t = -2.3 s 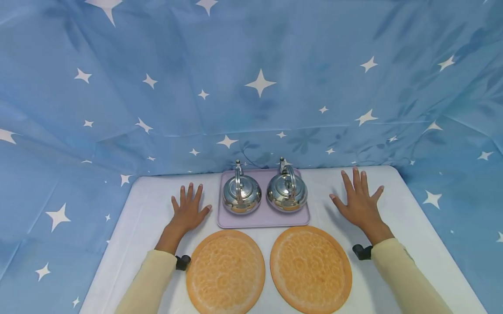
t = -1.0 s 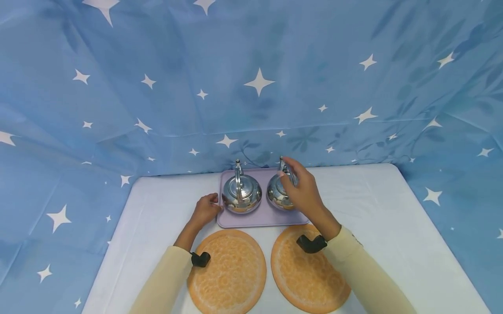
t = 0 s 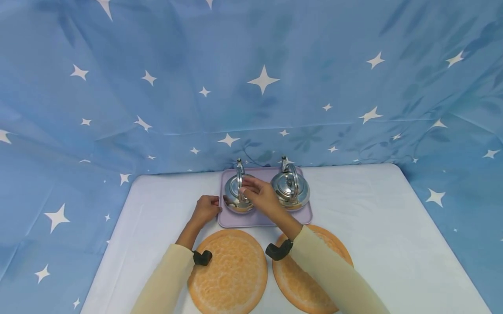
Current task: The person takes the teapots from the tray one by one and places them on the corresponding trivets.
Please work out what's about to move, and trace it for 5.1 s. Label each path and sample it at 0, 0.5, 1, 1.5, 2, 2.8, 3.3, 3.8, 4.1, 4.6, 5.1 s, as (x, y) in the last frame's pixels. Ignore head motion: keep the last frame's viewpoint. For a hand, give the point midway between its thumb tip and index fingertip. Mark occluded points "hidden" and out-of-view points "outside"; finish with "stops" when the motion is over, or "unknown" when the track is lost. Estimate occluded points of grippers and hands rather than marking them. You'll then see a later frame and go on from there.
shiny steel teapot: (241, 192) (242, 192) (242, 192) (242, 192) (241, 192) (234, 196) (231, 208) (228, 222) (228, 235) (227, 241) (226, 254)
right hand: (246, 183) (242, 185) (241, 186) (241, 187) (242, 187) (234, 192) (231, 206) (230, 223) (228, 240) (228, 248) (227, 262)

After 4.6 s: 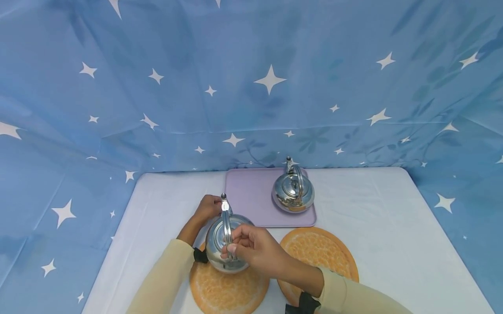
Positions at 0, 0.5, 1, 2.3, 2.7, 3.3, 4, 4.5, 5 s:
shiny steel teapot: (230, 242) (230, 255) (232, 260) (232, 270) stops
right hand: (231, 248) (230, 262) (232, 272) (232, 286) (234, 286) (233, 285) (246, 262) (260, 241) (277, 222)

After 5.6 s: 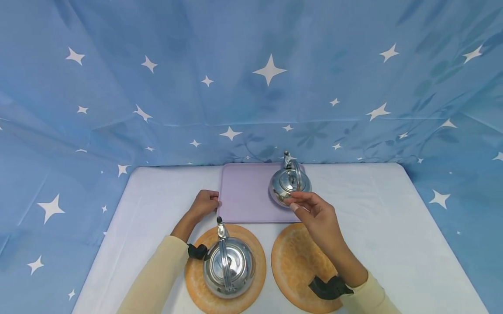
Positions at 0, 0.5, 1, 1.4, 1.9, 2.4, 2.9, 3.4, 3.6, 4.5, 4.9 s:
shiny steel teapot: (290, 186) (290, 186) (290, 186) (290, 186) (290, 186) (290, 186) (289, 186) (289, 187) (293, 189) (295, 196) (297, 199)
right hand: (296, 201) (306, 190) (313, 185) (318, 181) (308, 176) (300, 178) (298, 181) (299, 182) (301, 183) (304, 188) (308, 194)

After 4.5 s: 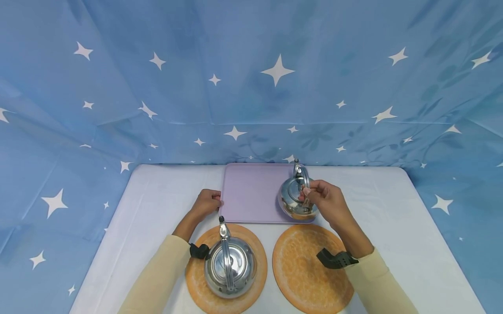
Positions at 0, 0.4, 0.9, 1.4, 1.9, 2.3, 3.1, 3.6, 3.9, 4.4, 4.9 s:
shiny steel teapot: (299, 197) (301, 200) (302, 206) (304, 217) (308, 229) (312, 242) (317, 249) stops
right hand: (308, 189) (312, 195) (314, 205) (317, 218) (321, 231) (329, 249) (331, 257) (331, 260) (334, 263) (333, 260) (349, 238)

